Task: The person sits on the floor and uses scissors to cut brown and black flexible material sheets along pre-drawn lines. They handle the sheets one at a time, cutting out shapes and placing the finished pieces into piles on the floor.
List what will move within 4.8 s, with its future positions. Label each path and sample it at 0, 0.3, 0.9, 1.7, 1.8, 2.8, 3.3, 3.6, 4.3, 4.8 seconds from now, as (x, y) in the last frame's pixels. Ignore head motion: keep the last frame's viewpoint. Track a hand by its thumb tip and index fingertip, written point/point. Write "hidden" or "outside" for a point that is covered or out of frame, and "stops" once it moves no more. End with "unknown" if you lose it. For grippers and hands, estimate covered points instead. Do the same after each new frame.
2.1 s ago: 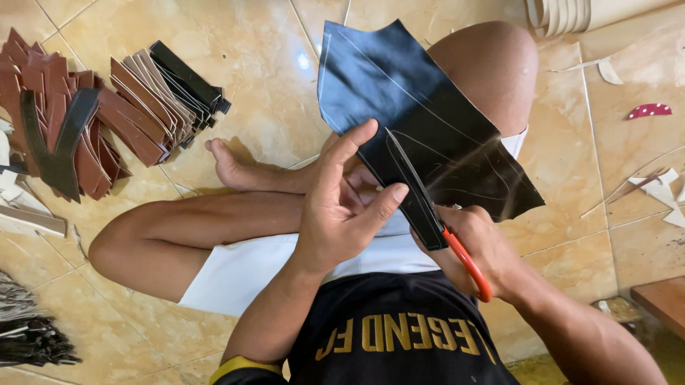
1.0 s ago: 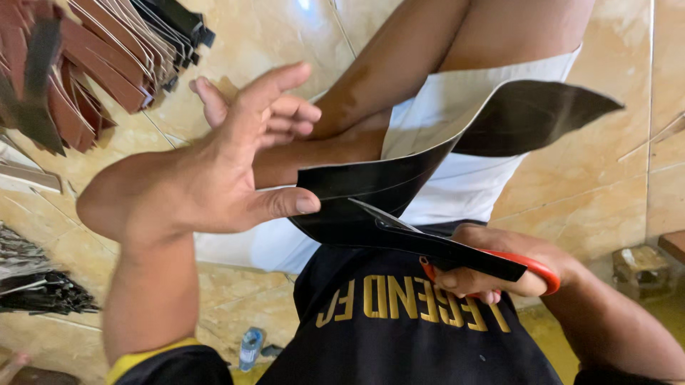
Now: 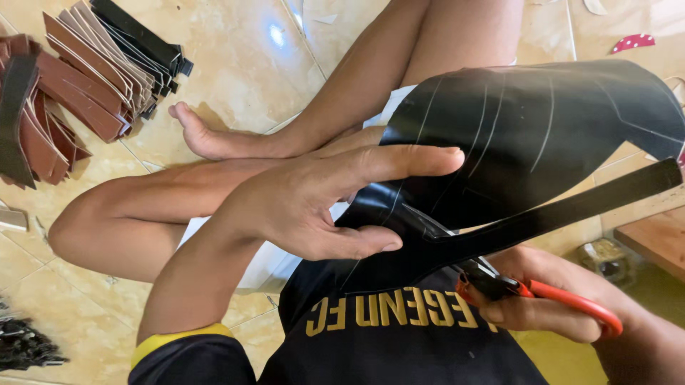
red-handled scissors: (495, 280) (492, 282) (434, 225) (422, 226) (413, 225) (407, 204) (403, 200) (395, 202) (383, 182) (377, 175)
black sheet with drawn lines: (503, 144) hidden (175, 140) (161, 129) (157, 112) (160, 118) (157, 117) (197, 110) (155, 84) (151, 53)
left hand: (384, 243)/(423, 171) (370, 263)/(413, 190) (286, 221)/(239, 129) (299, 206)/(241, 124) (303, 200)/(236, 131) (292, 185)/(234, 111) (291, 180)/(227, 107) (251, 142)/(193, 56) (286, 163)/(208, 84) (268, 148)/(190, 70)
right hand: (485, 313)/(479, 306) (477, 302)/(461, 278) (440, 264)/(432, 254) (424, 256)/(417, 248) (422, 264)/(428, 260) (404, 217)/(406, 210) (389, 212)/(397, 220) (379, 223)/(374, 217) (362, 209)/(368, 201) (360, 205)/(364, 199)

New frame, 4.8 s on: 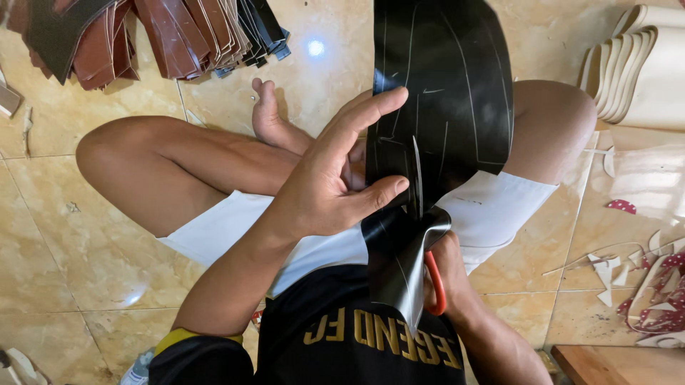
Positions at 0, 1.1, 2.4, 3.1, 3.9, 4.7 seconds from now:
red-handled scissors: (426, 235) (458, 255) (655, 209) (466, 237) (427, 229) (427, 225)
black sheet with drawn lines: (444, 102) (485, 163) (584, 149) (545, 141) stops
black Y-shaped cutout piece: hidden hidden (393, 209) (377, 162) (382, 71) (407, 58)
left hand: (404, 187)/(396, 101) (401, 221)/(456, 139) (370, 168)/(384, 129) (365, 167)/(381, 152) (409, 168)/(399, 97) (406, 149)/(398, 86)
right hand: (401, 254)/(402, 249) (440, 274)/(437, 251) (598, 207)/(612, 211) (438, 245)/(436, 245) (401, 236)/(405, 211) (407, 226)/(412, 243)

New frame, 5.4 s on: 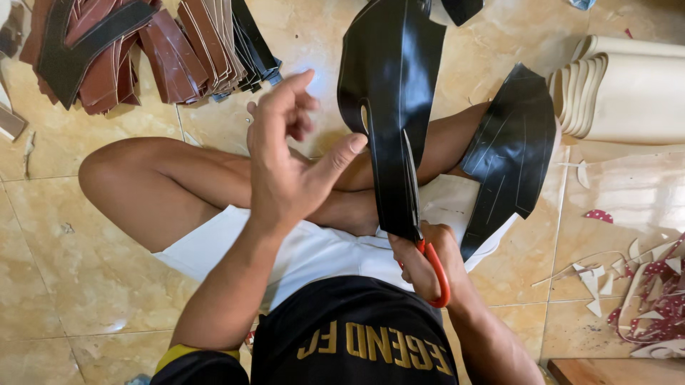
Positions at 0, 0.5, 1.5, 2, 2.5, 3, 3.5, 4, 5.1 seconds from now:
red-handled scissors: (418, 230) (416, 230) (428, 206) (425, 205) (431, 216) (404, 204) (405, 204) (413, 199) (499, 169)
black Y-shaped cutout piece: (394, 96) (381, 118) (401, 156) (395, 173) (247, 64) (294, 108) (336, 116) (343, 123) (381, 157)
left hand: (367, 147)/(321, 73) (389, 172)/(379, 111) (401, 182)/(401, 136) (395, 200)/(400, 151) (253, 72)/(234, 47) (344, 136)/(331, 109) (373, 145)/(365, 123) (386, 157)/(377, 129) (315, 181)/(336, 124)
right hand: (392, 234)/(402, 259) (390, 239)/(399, 247) (394, 223)/(404, 200) (398, 214)/(407, 221) (412, 222)/(411, 241) (386, 215)/(387, 209) (380, 207)/(387, 199) (393, 201)/(399, 224) (466, 157)/(455, 153)

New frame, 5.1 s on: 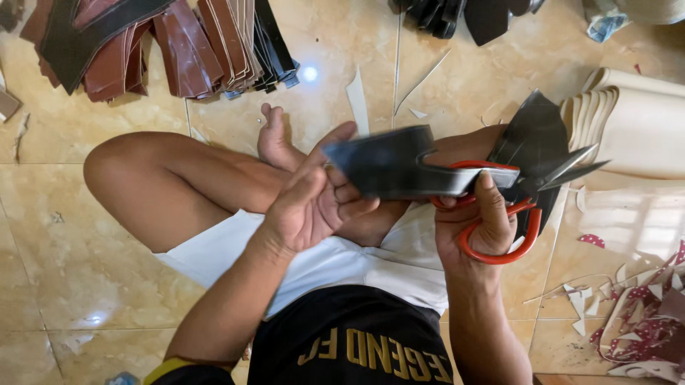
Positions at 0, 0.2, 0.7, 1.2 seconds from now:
red-handled scissors: (519, 196) (492, 207) (409, 236) (410, 237)
black Y-shaped cutout piece: (401, 168) (386, 139) (385, 120) (387, 119)
left hand: (341, 187)/(363, 131) (375, 175)/(331, 108) (379, 162)/(370, 127) (377, 167)/(369, 130)
right hand: (487, 179)/(476, 174) (438, 204)/(436, 200) (391, 246)/(392, 242) (392, 246)/(398, 253)

